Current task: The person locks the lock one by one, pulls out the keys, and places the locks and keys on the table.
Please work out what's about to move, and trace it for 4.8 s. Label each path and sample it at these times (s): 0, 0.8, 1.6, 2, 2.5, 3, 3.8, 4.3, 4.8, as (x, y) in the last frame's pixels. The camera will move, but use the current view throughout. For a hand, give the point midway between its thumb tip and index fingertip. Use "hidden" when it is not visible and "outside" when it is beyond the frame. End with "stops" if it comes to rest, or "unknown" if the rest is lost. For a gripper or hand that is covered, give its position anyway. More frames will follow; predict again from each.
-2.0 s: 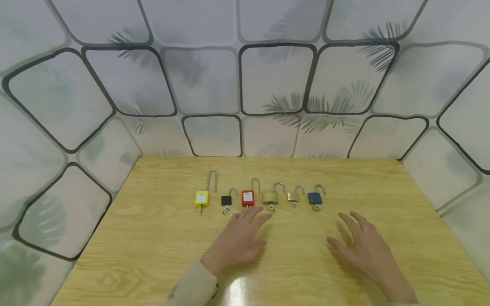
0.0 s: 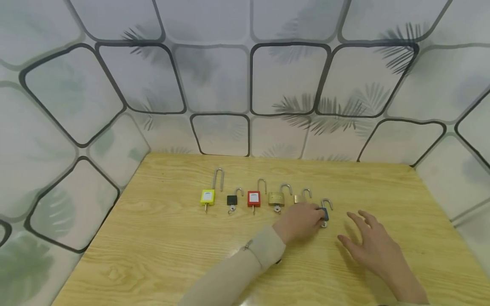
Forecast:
blue padlock: (323, 213) (324, 220) (315, 236) (309, 239) (308, 226) (305, 222) (303, 219) (302, 220) (297, 217)
blue padlock's silver key: (324, 224) (324, 232) (313, 248) (305, 251) (306, 238) (302, 236) (298, 233) (297, 232) (294, 230)
left hand: (323, 221) (320, 224) (313, 242) (308, 242) (306, 231) (303, 227) (301, 222) (301, 221) (298, 217)
right hand: (341, 224) (342, 225) (340, 223) (337, 216) (327, 213) (318, 210) (306, 199) (302, 201) (300, 201)

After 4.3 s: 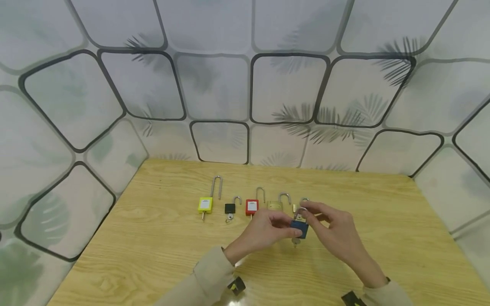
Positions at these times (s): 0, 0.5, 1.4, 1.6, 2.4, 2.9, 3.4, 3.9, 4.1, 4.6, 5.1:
blue padlock: (300, 229) (295, 226) (295, 225) (295, 226) (293, 227) (292, 228) (287, 221) (283, 217) stops
blue padlock's silver key: (296, 241) (292, 239) (291, 239) (291, 239) (290, 241) (289, 241) (286, 235) (284, 231) stops
left hand: (299, 230) (296, 226) (293, 223) (294, 224) (292, 225) (292, 224) (286, 220) (281, 216) stops
right hand: (301, 209) (298, 209) (294, 217) (294, 217) (293, 220) (291, 222) (294, 217) (284, 231) stops

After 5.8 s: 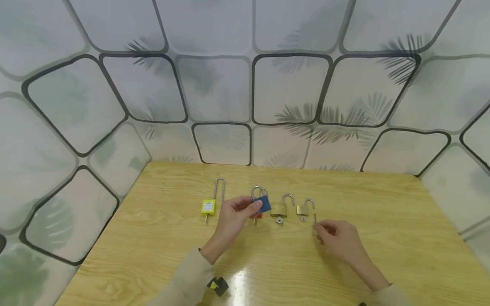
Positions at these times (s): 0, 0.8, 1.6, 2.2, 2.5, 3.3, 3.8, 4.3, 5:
blue padlock: (262, 204) (257, 213) (264, 231) (292, 219) (305, 208) (326, 209) (328, 213) (332, 213) (328, 210)
blue padlock's silver key: (315, 224) (329, 231) (332, 233) stops
left hand: (260, 202) (256, 211) (266, 229) (292, 217) (306, 208) (325, 209) (322, 208) (321, 208) (300, 203)
right hand: (313, 227) (332, 236) (342, 233) (347, 231) (347, 231) (355, 233) (357, 235) (357, 238) (356, 241)

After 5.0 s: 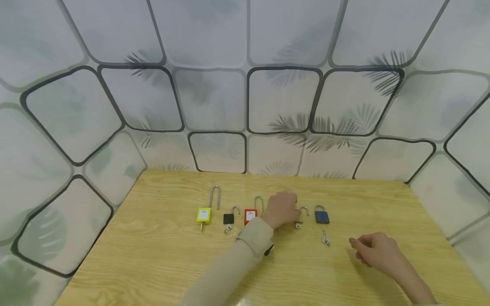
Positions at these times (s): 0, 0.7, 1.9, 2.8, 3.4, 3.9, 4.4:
small brass padlock: hidden (300, 217) (300, 222) (298, 226) (300, 230) (301, 232) (302, 234)
brass padlock's silver key: (298, 225) hidden hidden (296, 236) (298, 239) (300, 241) (300, 243)
left hand: (294, 209) (298, 222) (303, 223) (297, 228) (298, 230) (300, 233) (300, 233)
right hand: (349, 246) (347, 247) (340, 244) (326, 218) (316, 220) stops

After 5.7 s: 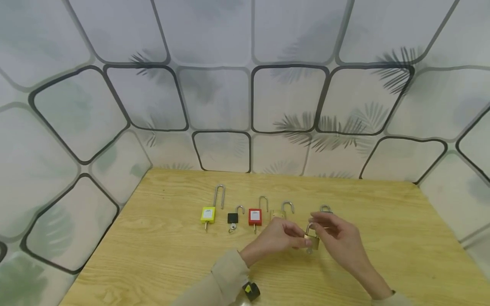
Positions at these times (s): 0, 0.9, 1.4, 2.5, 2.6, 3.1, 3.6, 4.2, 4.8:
small brass padlock: (312, 241) (306, 238) (306, 240) (305, 240) (305, 239) (297, 226) (301, 224) stops
brass padlock's silver key: (309, 251) (306, 248) (304, 249) (305, 249) (305, 248) (299, 235) (304, 235) stops
left hand: (310, 241) (304, 237) (303, 237) (303, 237) (302, 236) (295, 226) (299, 225) stops
right hand: (312, 220) (306, 229) (307, 230) (304, 234) (305, 233) (307, 241) unknown

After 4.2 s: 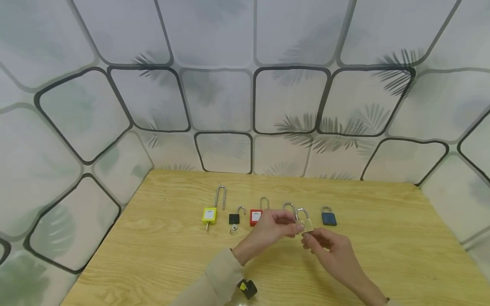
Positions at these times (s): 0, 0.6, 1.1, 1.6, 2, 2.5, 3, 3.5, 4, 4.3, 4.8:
small brass padlock: (305, 225) (303, 225) (304, 224) (304, 224) (304, 223) (302, 223) (301, 222) (301, 223) (282, 206) (274, 201) (279, 213)
left hand: (302, 226) (301, 224) (302, 222) (302, 222) (301, 221) (302, 223) (302, 222) (301, 224) (286, 209) (276, 201) (279, 213)
right hand: (304, 237) (303, 238) (304, 238) (304, 239) (303, 237) (301, 238) (301, 238) (303, 240) (301, 247) (305, 247) (314, 250)

